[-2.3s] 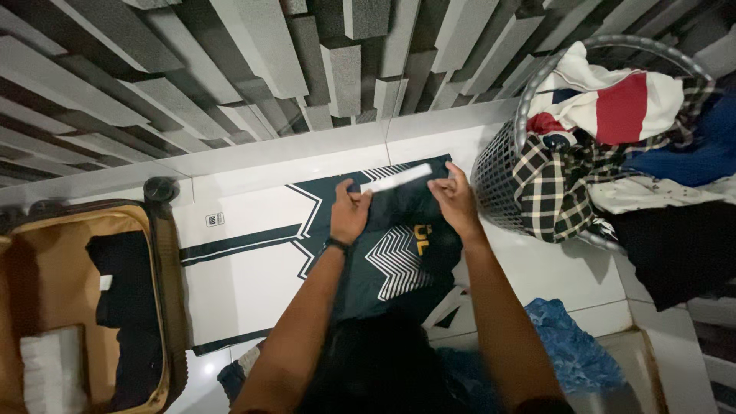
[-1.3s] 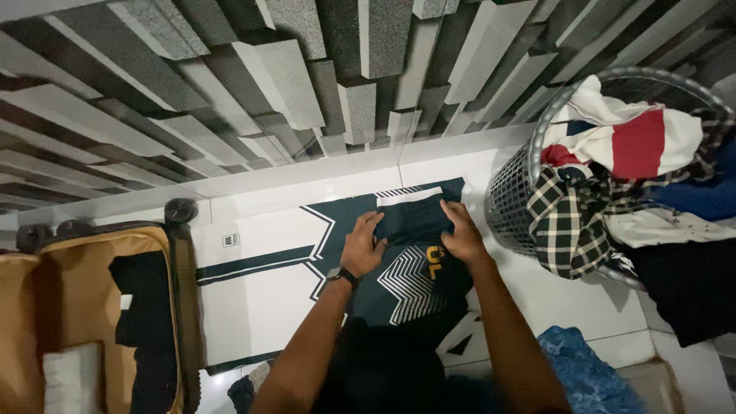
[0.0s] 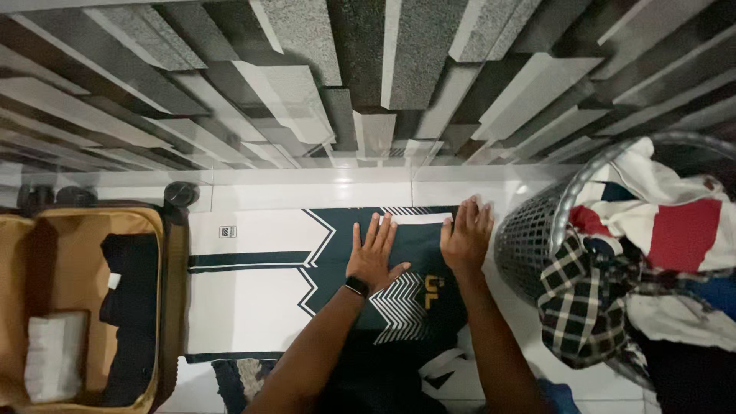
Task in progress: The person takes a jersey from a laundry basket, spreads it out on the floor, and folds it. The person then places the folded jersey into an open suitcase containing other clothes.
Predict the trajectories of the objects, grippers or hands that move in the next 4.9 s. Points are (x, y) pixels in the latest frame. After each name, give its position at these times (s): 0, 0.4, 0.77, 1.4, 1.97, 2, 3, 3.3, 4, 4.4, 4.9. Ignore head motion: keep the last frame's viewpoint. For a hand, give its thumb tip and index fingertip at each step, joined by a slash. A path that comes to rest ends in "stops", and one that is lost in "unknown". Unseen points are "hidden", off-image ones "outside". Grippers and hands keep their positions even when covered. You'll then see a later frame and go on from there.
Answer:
dark green and white jersey: (331, 279) (334, 279) (330, 283) (321, 285) (325, 284) (328, 285) (326, 279) (326, 266) stops
left hand: (409, 265)/(392, 223) (413, 267)/(395, 223) (403, 258)/(383, 219) (259, 241)/(233, 221) (254, 235)/(231, 214) (254, 234)/(231, 213) (215, 211)/(216, 210) (208, 197)/(212, 189) (217, 239)/(220, 229) (212, 239)/(217, 230) (210, 235)/(215, 226)
right hand: (445, 221)/(461, 202) (440, 234)/(450, 209) (422, 235)/(427, 214) (394, 240)/(399, 216) (365, 230)/(375, 206) (365, 230)/(373, 208) (462, 214)/(460, 209) (460, 192)/(465, 187) (441, 252)/(445, 234) (427, 252)/(441, 234) (443, 243)/(442, 229)

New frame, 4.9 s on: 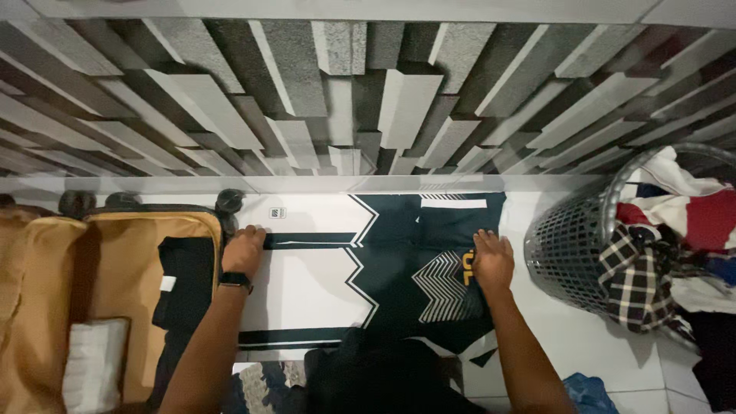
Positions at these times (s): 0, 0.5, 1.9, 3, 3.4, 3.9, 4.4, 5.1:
left hand: (257, 241)/(261, 233) (252, 244)/(252, 240) (244, 230)/(238, 221) (250, 267)/(253, 256) (339, 226)/(323, 205) (288, 223)/(258, 202) (293, 235)/(273, 215) (261, 274)/(262, 257)
right hand: (480, 248)/(478, 235) (488, 250)/(486, 237) (499, 242)/(494, 229) (492, 273)/(488, 267) (442, 225)/(447, 203) (484, 210)/(508, 198) (501, 199)/(505, 208) (490, 247)/(505, 233)

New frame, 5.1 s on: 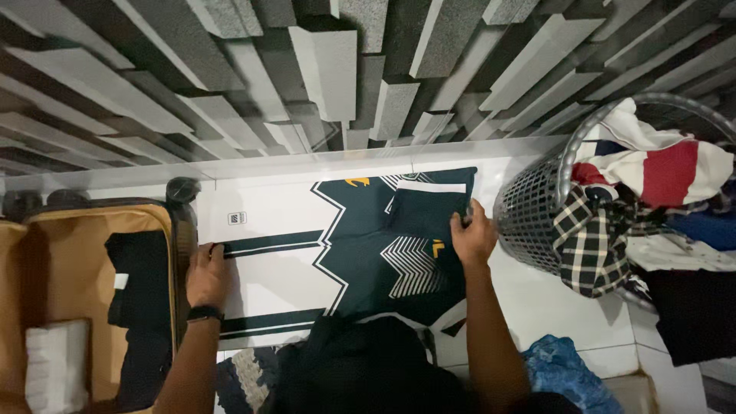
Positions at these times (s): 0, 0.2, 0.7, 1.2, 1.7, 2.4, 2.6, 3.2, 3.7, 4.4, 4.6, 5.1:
left hand: (220, 263)/(220, 245) (214, 258)/(214, 244) (197, 251)/(196, 241) (239, 259)/(224, 243) (288, 215)/(268, 192) (254, 205)/(223, 186) (254, 206)/(216, 187) (255, 268)/(229, 251) (403, 240)/(400, 214) (397, 248)/(388, 222) (401, 254)/(388, 221) (398, 265)/(389, 237)
right hand: (456, 215)/(471, 200) (449, 229)/(472, 207) (463, 228)/(477, 210) (436, 232)/(449, 214) (397, 199)/(405, 178) (426, 190)/(433, 167) (435, 187)/(452, 165) (436, 234)/(445, 214) (458, 212)/(469, 200) (442, 201)/(453, 181) (417, 229)/(417, 206) (443, 202)/(449, 194)

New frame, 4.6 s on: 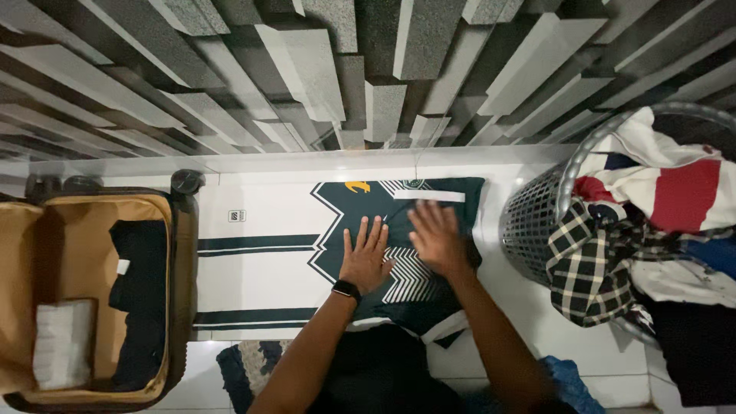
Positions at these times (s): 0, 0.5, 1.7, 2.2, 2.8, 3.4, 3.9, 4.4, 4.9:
dark green and white jersey: (336, 255) (336, 254) (330, 262) (325, 270) (323, 282) (339, 246) (337, 243) (341, 247) (348, 247)
left hand: (394, 260)/(383, 224) (390, 271)/(383, 241) (226, 338)/(226, 316) (214, 332)/(222, 319) (199, 326)/(203, 310) (218, 226)/(220, 222) (220, 223)/(216, 211) (260, 271)/(241, 252) (259, 272)/(239, 250)
right hand: (413, 235)/(413, 211) (442, 209)/(450, 200) (416, 334)/(414, 299) (430, 353)/(432, 342) (455, 329)/(455, 315) (435, 198)/(429, 185) (431, 186)/(430, 167) (466, 275)/(483, 253) (484, 270)/(490, 257)

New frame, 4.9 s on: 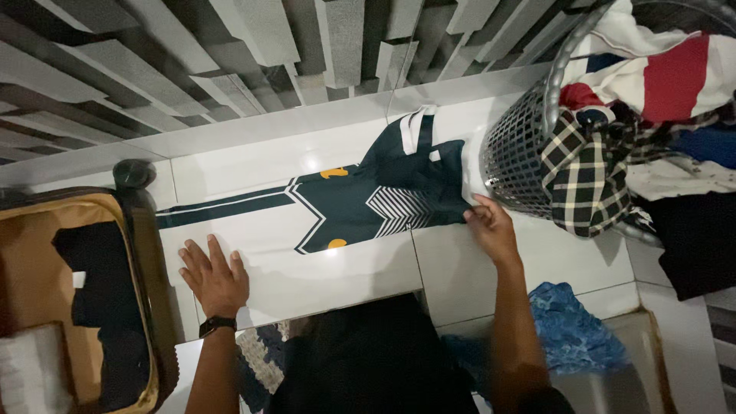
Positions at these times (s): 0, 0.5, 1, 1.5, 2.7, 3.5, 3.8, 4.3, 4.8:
left hand: (236, 256)/(209, 237) (235, 257)/(208, 239) (242, 250)/(218, 234) (346, 210)/(335, 185) (354, 138)/(351, 132) (363, 195)/(361, 189) (389, 206)/(373, 201) (261, 241)/(245, 229) (186, 267)/(192, 273)
right hand: (472, 211)/(476, 197) (471, 229)/(472, 205) (461, 197)/(465, 189) (428, 168)/(440, 147) (409, 125)/(410, 110) (441, 185)/(436, 176) (421, 190)/(428, 177) (458, 201)/(468, 188) (457, 202)/(464, 200)

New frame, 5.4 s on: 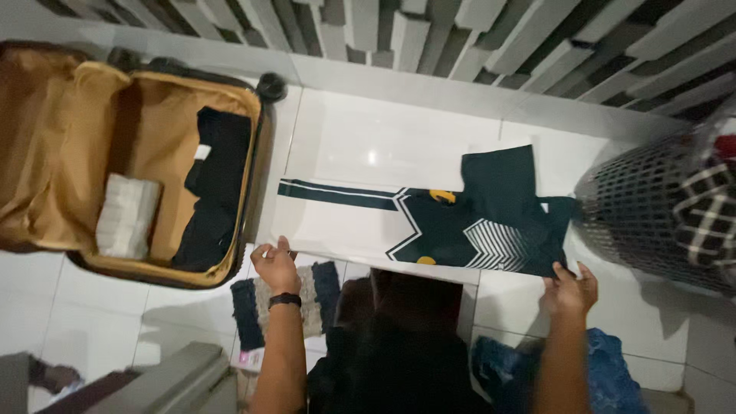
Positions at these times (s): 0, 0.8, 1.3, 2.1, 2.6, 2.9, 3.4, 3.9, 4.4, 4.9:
left hand: (279, 237)/(267, 244) (346, 224)/(320, 196) (333, 226)/(309, 200) (331, 228)/(310, 203) (331, 225)/(310, 201) (427, 246)/(425, 219) (493, 178)/(464, 148) (518, 210)/(522, 192) (499, 163)/(505, 136) (468, 169)/(460, 150)
right hand: (557, 265)/(579, 262) (474, 254)/(479, 228) (566, 275)/(574, 263) (579, 277)/(582, 265) (569, 278)/(566, 267) (529, 265)/(548, 244) (522, 259)/(545, 237) (516, 256)/(547, 232) (513, 255)/(546, 232) (519, 157)/(540, 139)

